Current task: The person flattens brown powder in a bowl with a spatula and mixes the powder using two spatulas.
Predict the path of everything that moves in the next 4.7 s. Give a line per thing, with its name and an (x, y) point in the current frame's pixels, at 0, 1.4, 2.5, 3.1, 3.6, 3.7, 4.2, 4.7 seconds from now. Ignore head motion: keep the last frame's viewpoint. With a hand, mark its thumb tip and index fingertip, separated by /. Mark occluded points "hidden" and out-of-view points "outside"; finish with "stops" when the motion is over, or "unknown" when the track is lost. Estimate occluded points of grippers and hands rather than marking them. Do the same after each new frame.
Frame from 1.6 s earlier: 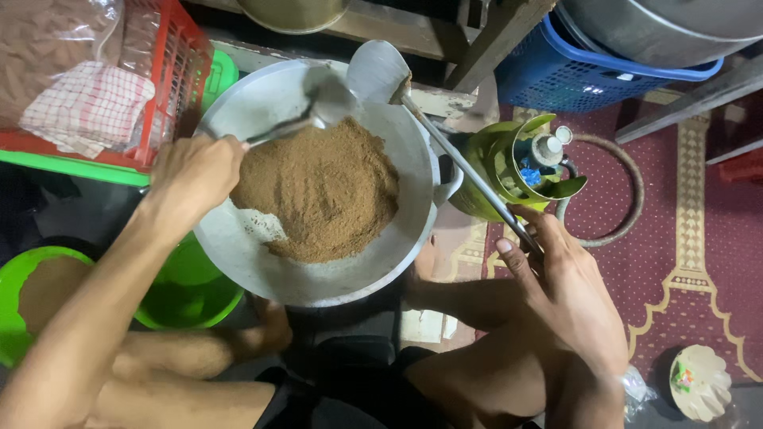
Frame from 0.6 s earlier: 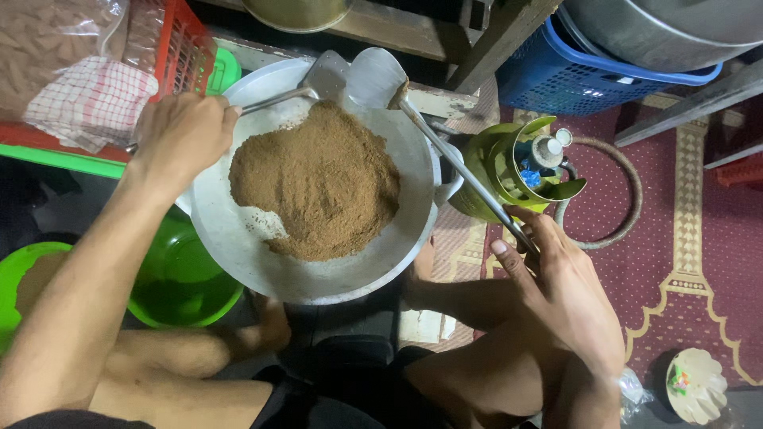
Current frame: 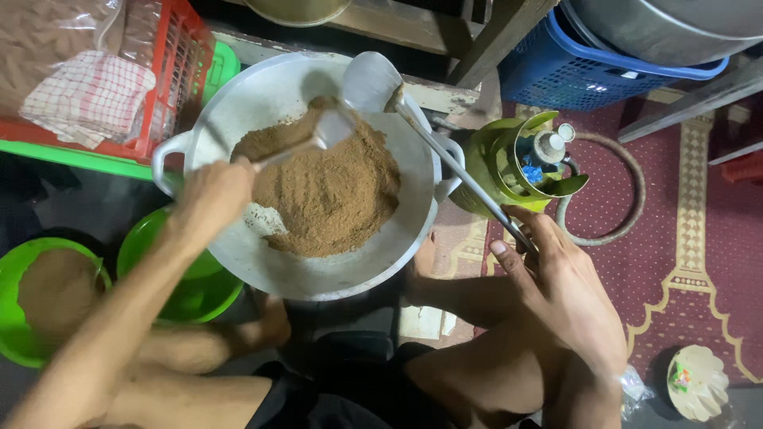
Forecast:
perforated metal spatula: (286, 153) (241, 229) (223, 217) (227, 225) (252, 242) (244, 231) (208, 184) (188, 181)
solid metal spatula: (449, 161) (432, 174) (430, 179) (425, 183) (417, 201) (426, 197) (421, 189) (366, 213)
left hand: (250, 176)/(239, 194) (198, 244)/(176, 248) (183, 238)/(158, 244) (189, 244)/(164, 249) (228, 263)/(205, 268) (218, 251)/(196, 257) (176, 227)/(155, 225) (152, 230)/(133, 232)
right hand: (499, 247)/(509, 222) (484, 254)/(510, 250) (484, 256)/(505, 247) (481, 261)/(496, 238) (483, 235)/(472, 219) (482, 227)/(469, 196) (460, 170)/(459, 182) (408, 228)/(396, 219)

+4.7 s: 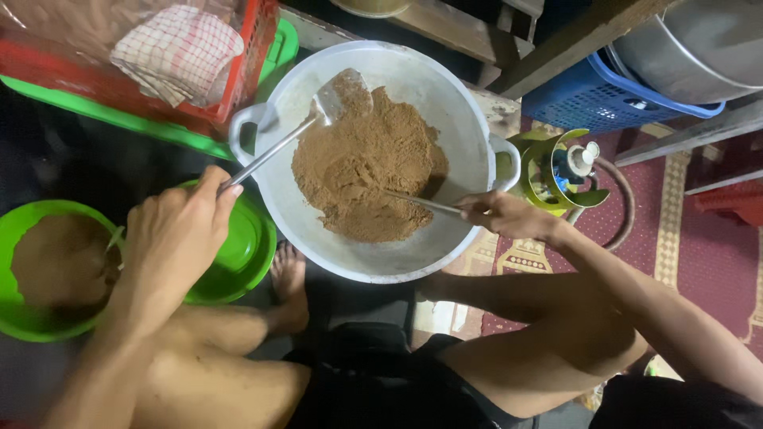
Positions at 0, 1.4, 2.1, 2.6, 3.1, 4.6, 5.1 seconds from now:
perforated metal spatula: (274, 149) (307, 133) (304, 142) (296, 144) (299, 152) (297, 148) (274, 145)
solid metal spatula: (422, 201) (459, 160) (437, 191) (460, 136) (482, 147) (440, 127) (472, 139)
left hand: (235, 194)/(214, 194) (278, 166)/(266, 169) (264, 182)/(252, 182) (250, 189)/(234, 192) (256, 192)/(240, 194) (253, 188)/(237, 191) (229, 191)/(214, 187)
right hand: (465, 219)/(448, 210) (531, 190)/(513, 182) (482, 200)/(464, 190) (485, 154)/(479, 135) (547, 172)/(551, 173) (482, 136)/(478, 146) (533, 158)/(528, 154)

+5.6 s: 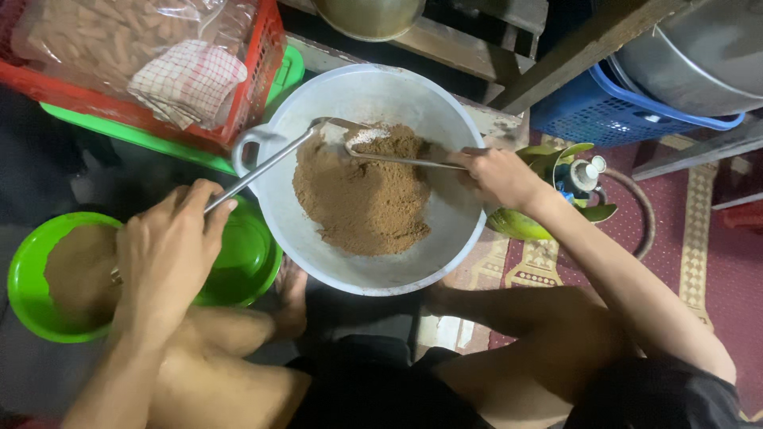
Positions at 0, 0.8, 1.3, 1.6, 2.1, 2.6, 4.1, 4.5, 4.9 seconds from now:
perforated metal spatula: (265, 167) (277, 180) (264, 197) (252, 198) (288, 196) (318, 219) (258, 191) (295, 181) (296, 179)
solid metal spatula: (415, 162) (472, 152) (470, 181) (484, 177) (504, 167) (503, 163) (496, 175) (499, 173) (506, 169)
left hand: (228, 203)/(215, 199) (237, 217)/(222, 213) (229, 221)/(206, 226) (198, 197)/(196, 206) (272, 187)/(248, 177) (301, 232)/(294, 250) (222, 195)/(213, 207) (266, 178)/(256, 153) (275, 179)/(249, 196)
right hand: (474, 170)/(447, 151) (514, 163)/(492, 151) (556, 221)/(516, 189) (538, 217)/(529, 188) (550, 219)/(542, 190) (548, 218)/(539, 189) (536, 221)/(533, 200) (541, 222)/(531, 195) (548, 222)/(538, 195)

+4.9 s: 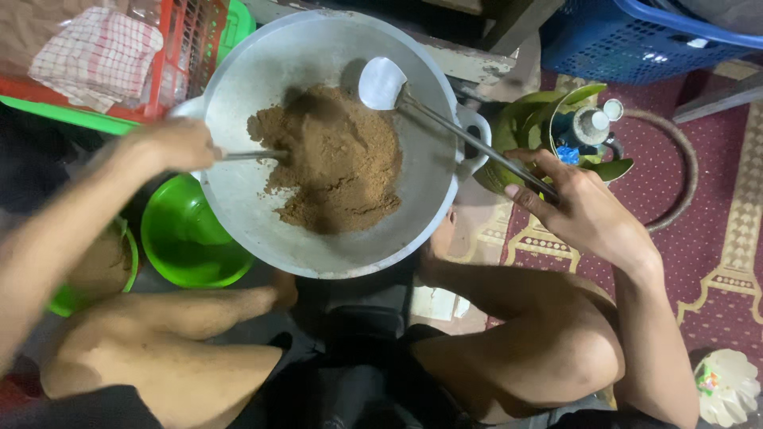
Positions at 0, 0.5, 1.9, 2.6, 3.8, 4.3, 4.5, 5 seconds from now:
perforated metal spatula: (244, 156) (272, 163) (191, 198) (234, 194) (303, 196) (273, 159) (260, 159) (221, 171)
solid metal spatula: (460, 132) (442, 123) (459, 133) (465, 125) (469, 115) (473, 114) (469, 115) (464, 137)
left hand: (220, 158)/(192, 179) (260, 182)/(244, 207) (153, 200)/(109, 202) (218, 186)/(179, 189) (279, 220)/(273, 241) (243, 201)/(239, 201) (226, 199)/(225, 206) (186, 200)/(173, 207)
right hand: (507, 195)/(503, 161) (492, 184)/(490, 151) (506, 191)/(503, 160) (515, 187)/(511, 150) (515, 176)/(516, 144) (516, 179)/(517, 142) (514, 179)/(515, 145) (519, 179)/(510, 152)

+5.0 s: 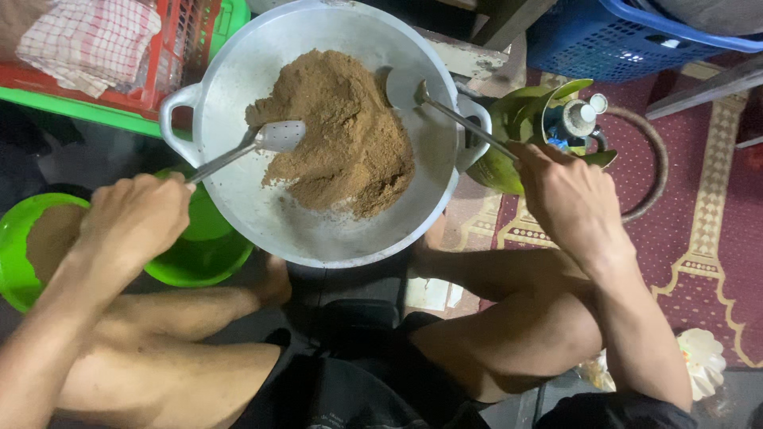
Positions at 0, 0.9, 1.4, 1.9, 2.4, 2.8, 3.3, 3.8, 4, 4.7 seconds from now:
perforated metal spatula: (222, 161) (215, 143) (225, 128) (214, 128) (223, 128) (221, 131) (218, 128) (217, 134) (214, 135) (215, 142)
solid metal spatula: (470, 125) (419, 167) (396, 191) (397, 201) (386, 187) (437, 179) (384, 181) (446, 178) (418, 225) (449, 193)
left hand: (187, 190)/(171, 198) (180, 172)/(183, 192) (188, 164)/(181, 165) (177, 153)/(180, 171) (189, 163)/(176, 167) (186, 163)/(175, 169) (183, 163)/(176, 167) (185, 167)/(174, 171) stops
right hand: (524, 165)/(514, 140) (513, 212)/(470, 181) (466, 232)/(436, 202) (443, 249)/(432, 236) (437, 231)/(424, 209) (486, 221)/(476, 199) (444, 226)/(419, 200) (523, 206)/(502, 202) (459, 248)/(467, 264) (526, 224)/(499, 212)

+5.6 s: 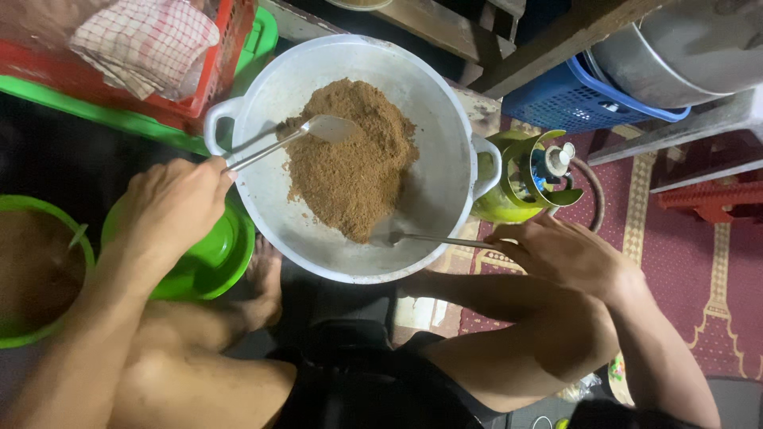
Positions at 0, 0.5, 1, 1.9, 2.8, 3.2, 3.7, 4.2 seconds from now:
perforated metal spatula: (262, 154) (251, 119) (261, 126) (268, 131) (266, 127) (267, 123) (253, 117) (249, 115)
solid metal spatula: (458, 242) (382, 225) (414, 224) (381, 210) (475, 165) (430, 174) (427, 139) (428, 162)
left hand: (226, 181)/(211, 184) (213, 160)/(200, 164) (221, 166)/(209, 172) (230, 166)/(217, 172) (224, 168)/(214, 165) (226, 163)/(214, 167) (215, 158)/(208, 162) (212, 156)/(206, 159)
right hand: (531, 249)/(490, 230) (417, 249)/(410, 242) (468, 266)/(457, 266) (432, 234)/(424, 239) (516, 194)/(514, 182) (503, 197)/(486, 183) (494, 149)/(473, 139) (488, 188)/(480, 170)

